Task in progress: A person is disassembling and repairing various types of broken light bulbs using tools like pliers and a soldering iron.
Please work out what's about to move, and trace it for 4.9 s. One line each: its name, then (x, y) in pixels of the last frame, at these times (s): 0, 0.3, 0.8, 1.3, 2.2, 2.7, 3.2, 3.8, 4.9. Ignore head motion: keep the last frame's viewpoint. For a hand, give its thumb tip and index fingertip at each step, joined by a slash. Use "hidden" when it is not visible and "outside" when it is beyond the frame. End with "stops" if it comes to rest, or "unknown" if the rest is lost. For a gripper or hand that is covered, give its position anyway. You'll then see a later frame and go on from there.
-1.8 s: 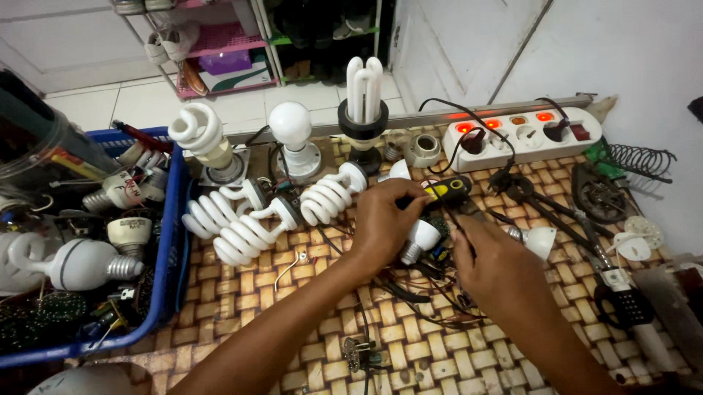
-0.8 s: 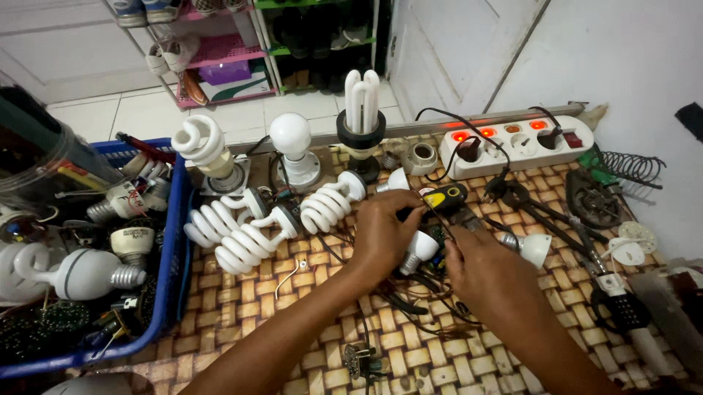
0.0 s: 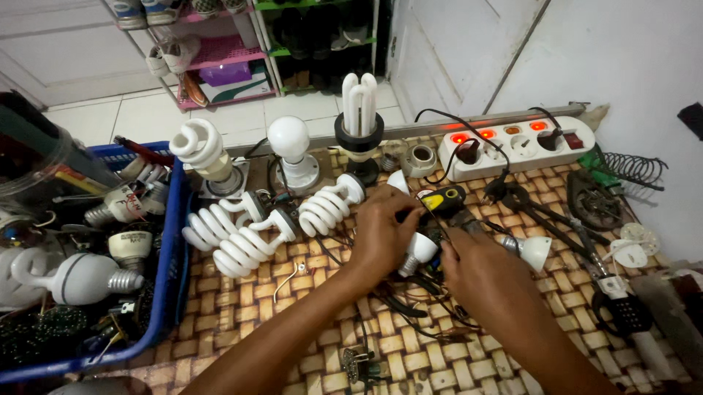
long thin metal knife: (439, 224) (436, 221) (429, 217) (426, 213) (435, 222) (426, 214) (433, 221) (420, 210) (470, 280)
left hand: (421, 210)/(423, 206) (422, 212)/(422, 210) (423, 213)/(424, 210) (421, 212)/(422, 209) (420, 211)/(418, 206) (419, 211)/(417, 206) (422, 212)/(419, 212) (419, 215)/(414, 217) (395, 181)/(399, 175)
right hand: (447, 251)/(450, 246) (439, 241)/(448, 235) (442, 242)/(443, 230) (431, 228)/(436, 223) (446, 249)/(451, 249) (431, 232)/(437, 235) (442, 242)/(449, 238) (426, 233)/(426, 233) (417, 174)/(416, 164)

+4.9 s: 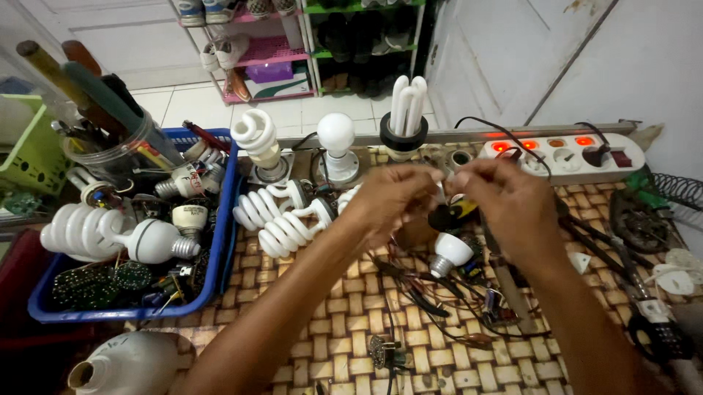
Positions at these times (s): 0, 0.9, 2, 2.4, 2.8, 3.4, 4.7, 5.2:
white spiral bulb tube with open grey cap: (348, 199) (389, 182) (422, 238) (418, 236) (422, 233) (419, 232) stops
short thin wire piece: (444, 189) (463, 171) hidden hidden hidden hidden hidden hidden
left hand: (439, 183)/(443, 177) (414, 199)/(401, 158) (420, 238)/(461, 221) (432, 236)/(464, 229) (436, 237)/(472, 223) (434, 227)/(469, 218) stops
right hand: (461, 178)/(460, 168) (468, 174)/(469, 150) (474, 218)/(466, 211) (480, 226)/(469, 222) (490, 223)/(480, 218) (482, 226)/(475, 224) (484, 229)/(481, 221) (489, 215)/(485, 206)

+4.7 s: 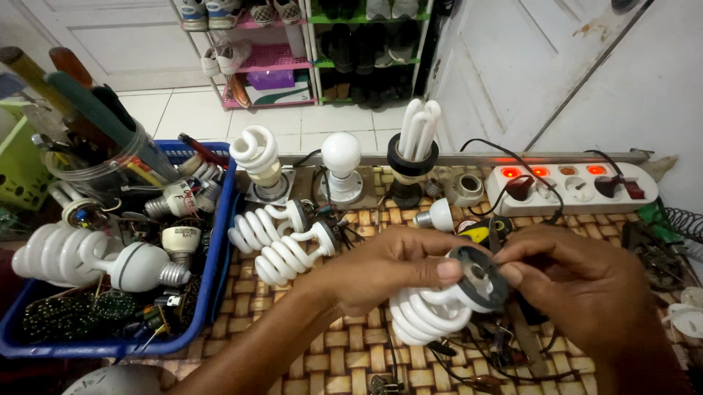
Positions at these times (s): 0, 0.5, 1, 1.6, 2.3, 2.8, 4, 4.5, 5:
white spiral bulb tube with open grey cap: (448, 296) (446, 296) (445, 296) (443, 294) (461, 315) (458, 321) (431, 321) (431, 311) (430, 314)
left hand: (458, 271)/(491, 261) (460, 272)/(490, 257) (459, 280)/(489, 262) (455, 312)/(494, 263) (486, 351)/(506, 291) (475, 347)/(503, 309) (458, 310)/(477, 308) (459, 305)/(481, 296) (459, 313)/(485, 289)
right hand: (504, 270)/(501, 262) (510, 256)/(506, 245) (511, 261)/(501, 257) (515, 278)/(505, 280) (528, 286)/(509, 284) (517, 276)/(506, 281) (508, 283)/(490, 283) (508, 273)/(497, 274) (523, 268)/(526, 256)

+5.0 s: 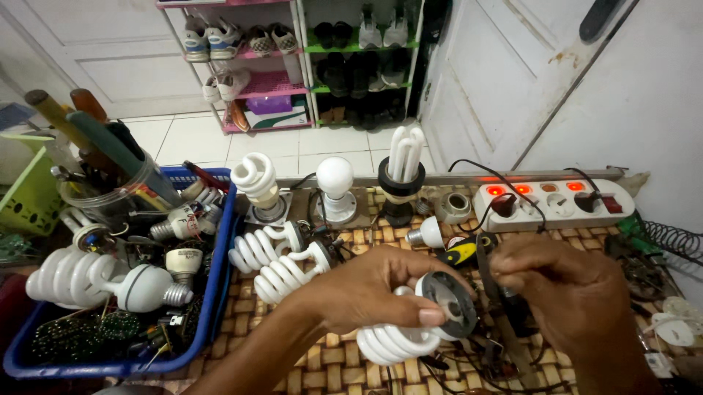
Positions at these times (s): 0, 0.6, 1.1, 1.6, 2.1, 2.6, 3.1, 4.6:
short thin wire piece: (490, 274) (487, 289) (483, 291) (483, 283) (480, 280) (477, 280) (474, 284) hidden
left hand: (442, 319)/(468, 298) (448, 328)/(473, 308) (453, 323)/(474, 302) (454, 322)/(473, 305) (453, 315)/(475, 299) (453, 310)/(475, 289) (452, 307)/(472, 288) (435, 322)/(453, 296)
right hand: (503, 278)/(505, 266) (496, 288)/(491, 285) (493, 287)/(490, 276) (494, 283)/(492, 270) (490, 281)/(486, 269) (489, 279)/(481, 269) (482, 285)/(477, 260) (469, 308)/(461, 295)

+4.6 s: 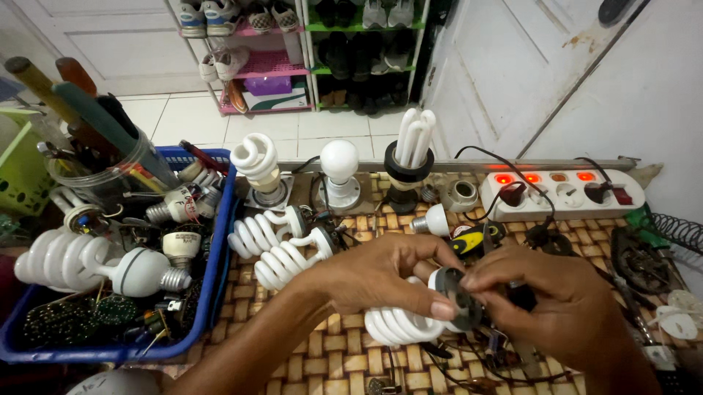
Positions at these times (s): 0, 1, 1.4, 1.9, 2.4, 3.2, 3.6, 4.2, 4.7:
white spiral bulb tube with open grey cap: (423, 309) (419, 284) (413, 266) (389, 248) (381, 241) (379, 241) (376, 237) (370, 232) (369, 236)
scraper with yellow and black handle: (469, 240) (469, 240) (469, 240) (469, 240) (469, 240) (450, 253) (516, 268) (514, 280) (514, 280)
white screw bulb base with wired circuit board: hidden hidden (452, 300) (449, 294) (463, 338) (444, 379) stops
left hand: (444, 314)/(462, 287) (427, 305)/(446, 262) (423, 286)/(428, 235) (399, 251)/(399, 213) (393, 241)/(390, 207) (392, 240)/(386, 204) (387, 230)/(384, 201) (382, 225)/(373, 190) (380, 229)/(377, 196)
right hand: (478, 300)/(471, 287) (447, 284)/(418, 250) (476, 228)/(465, 214) (466, 307)/(459, 277) (493, 366)/(475, 354) (469, 263)/(456, 238) (533, 292)/(535, 254) (449, 276)/(447, 246) (478, 233)/(465, 221)

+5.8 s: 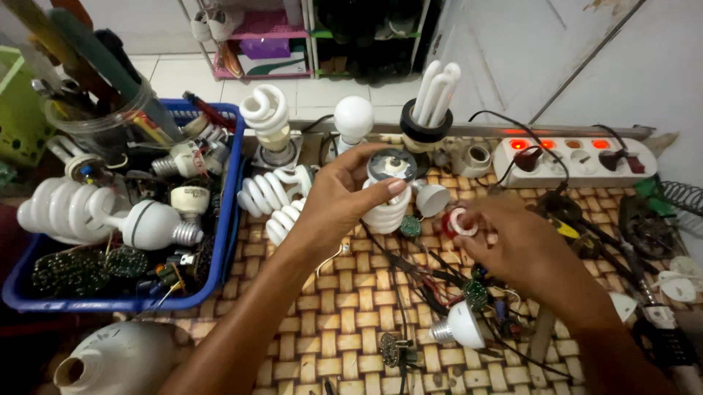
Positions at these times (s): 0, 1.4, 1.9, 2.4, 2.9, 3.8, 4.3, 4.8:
white spiral bulb tube with open grey cap: (388, 189) (380, 179) (383, 182) (391, 190) (397, 197) (402, 202) (410, 203) (409, 214)
scraper with yellow and black handle: (562, 227) (562, 227) (562, 227) (524, 205) hidden hidden (593, 271) (593, 271)
red and white solder spool: (460, 223) (446, 223) (418, 225) (429, 229) stops
left hand: (401, 183)/(394, 147) (389, 171)/(383, 137) (391, 171)/(386, 143) (402, 183)/(398, 152) (411, 193)/(405, 160) (420, 201)/(409, 163) (426, 218)/(420, 167) (425, 213)/(421, 179)
right hand: (462, 247)/(467, 240) (421, 272)/(410, 257) (417, 255)/(407, 227) (527, 215)/(516, 191) (483, 220)/(480, 199) (476, 237)/(474, 229) (476, 224)/(467, 214) (477, 194)/(465, 187)

